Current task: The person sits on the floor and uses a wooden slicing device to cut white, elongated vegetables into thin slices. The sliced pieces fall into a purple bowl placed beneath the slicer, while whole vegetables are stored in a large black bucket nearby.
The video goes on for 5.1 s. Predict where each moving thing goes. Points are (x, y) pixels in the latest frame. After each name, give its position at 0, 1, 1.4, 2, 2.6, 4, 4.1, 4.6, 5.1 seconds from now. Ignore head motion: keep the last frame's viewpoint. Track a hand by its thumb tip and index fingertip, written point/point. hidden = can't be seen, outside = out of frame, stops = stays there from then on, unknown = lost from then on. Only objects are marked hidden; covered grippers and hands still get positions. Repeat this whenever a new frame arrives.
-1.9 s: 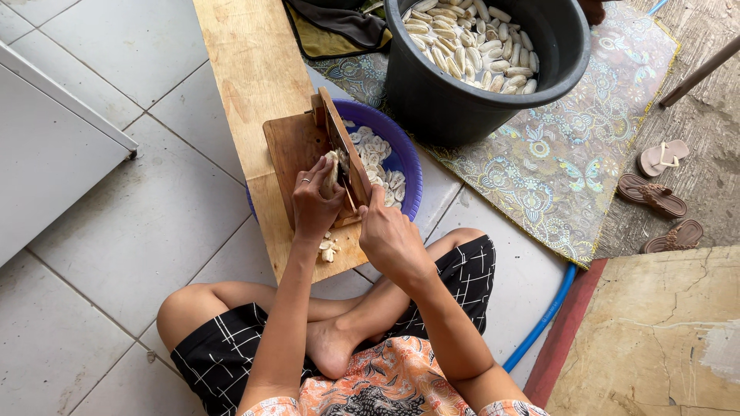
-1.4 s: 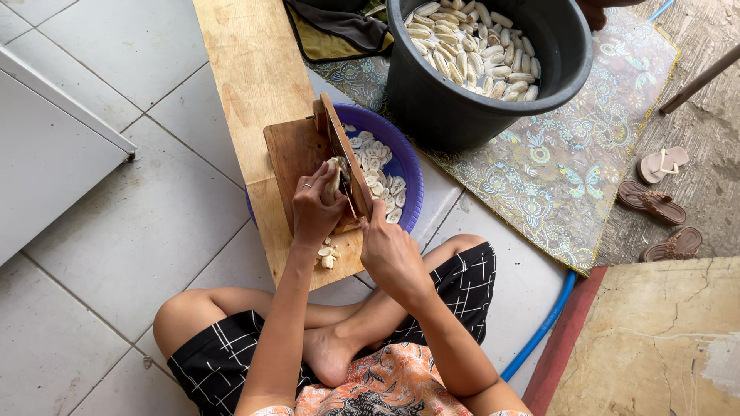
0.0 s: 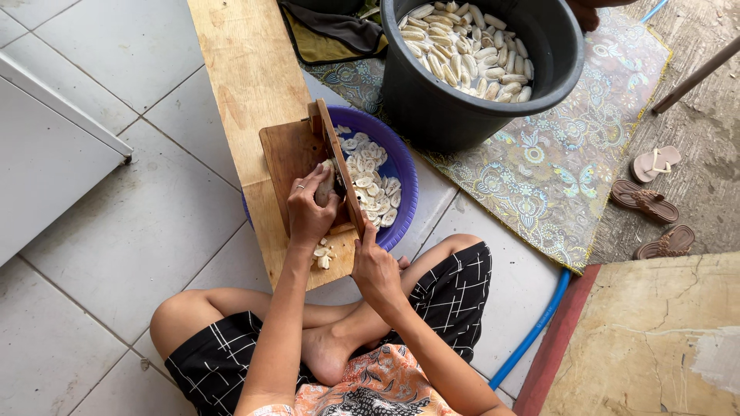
right hand: (358, 242)/(364, 221) (360, 222)/(370, 199) (363, 230)/(369, 210) (359, 244)/(365, 222) (357, 241)/(365, 225) (360, 243)/(366, 218) (359, 244)/(367, 219) (359, 243)/(368, 218) (361, 227)/(369, 200)

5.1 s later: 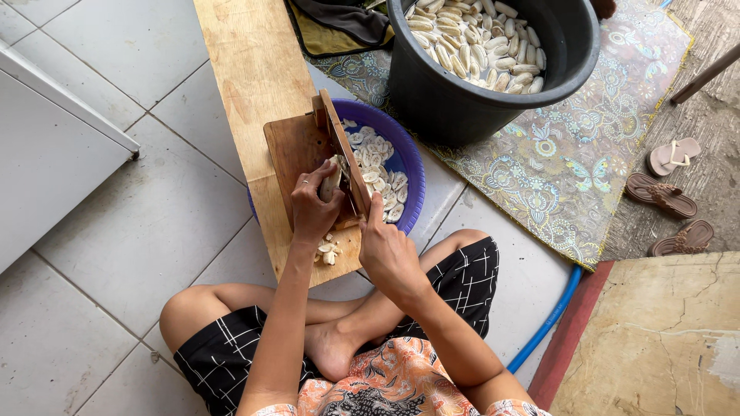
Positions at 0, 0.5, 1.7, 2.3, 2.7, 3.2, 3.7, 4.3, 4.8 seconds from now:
right hand: (367, 223)/(376, 196) (365, 225)/(378, 197) (365, 238)/(374, 215) (366, 219)/(377, 194) (367, 225)/(377, 201) (364, 236)/(373, 212) (364, 239)/(374, 217) (362, 237)/(374, 222) (365, 228)/(377, 213)

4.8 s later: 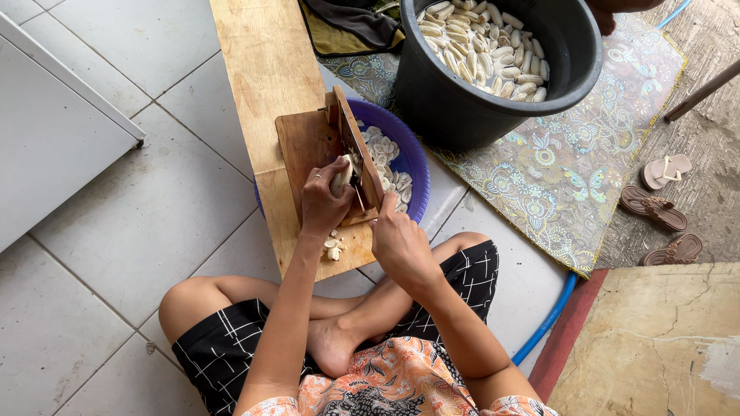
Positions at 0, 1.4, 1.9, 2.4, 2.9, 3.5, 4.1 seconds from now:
right hand: (374, 224)/(387, 210) (377, 219)/(387, 210) (376, 222)/(387, 212) (375, 226)/(385, 210) (370, 235)/(381, 218) (368, 234)/(379, 218) (364, 234)/(377, 214)

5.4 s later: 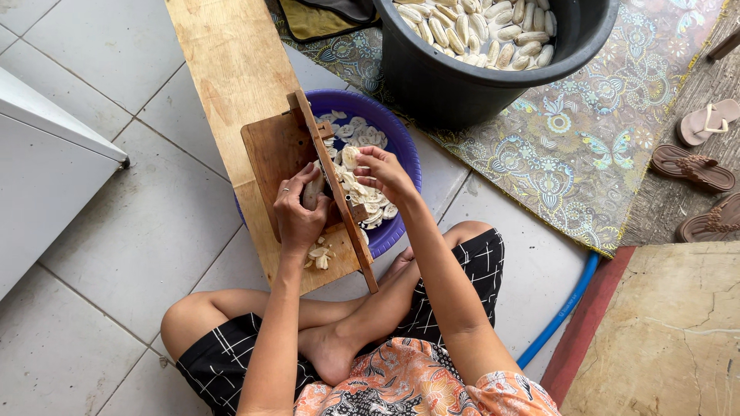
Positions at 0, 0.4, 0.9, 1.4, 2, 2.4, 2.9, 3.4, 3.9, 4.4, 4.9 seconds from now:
wooden slicer blade lever: (334, 183) (334, 183) (334, 183) (334, 183) (334, 183) (326, 170) (318, 157) (323, 157) (325, 156) (333, 161) (331, 164)
thin white vegetable slice: (350, 157) (365, 151) (371, 154) (371, 152) hidden hidden hidden hidden hidden hidden hidden
right hand: (355, 158)/(354, 154) (371, 153)/(369, 149) (371, 153)/(371, 151) (373, 153)/(372, 149) (360, 230)/(364, 207) (348, 244)/(351, 217) (342, 221)/(352, 218) (347, 231)/(358, 225) (347, 232)/(358, 222) (353, 239)/(364, 222) (350, 239)/(361, 224)

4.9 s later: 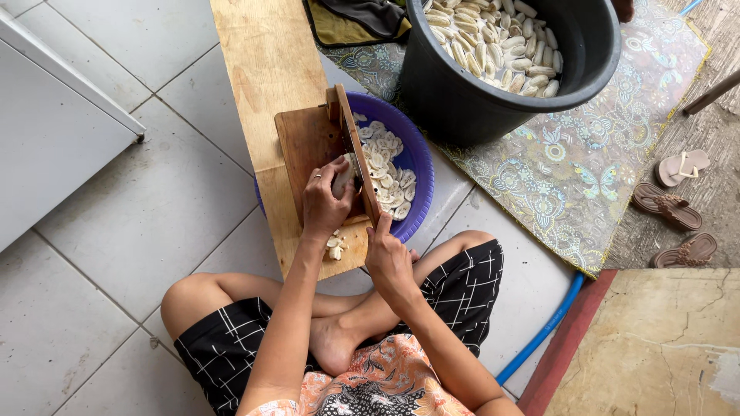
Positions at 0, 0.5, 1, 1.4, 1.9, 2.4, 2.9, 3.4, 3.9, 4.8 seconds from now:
right hand: (369, 231)/(379, 219) (376, 214)/(383, 211) (374, 223)/(384, 215) (372, 226)/(379, 219) (370, 232)/(379, 218) (368, 229)/(379, 221) (374, 216)/(382, 211) (373, 220)/(381, 217) stops

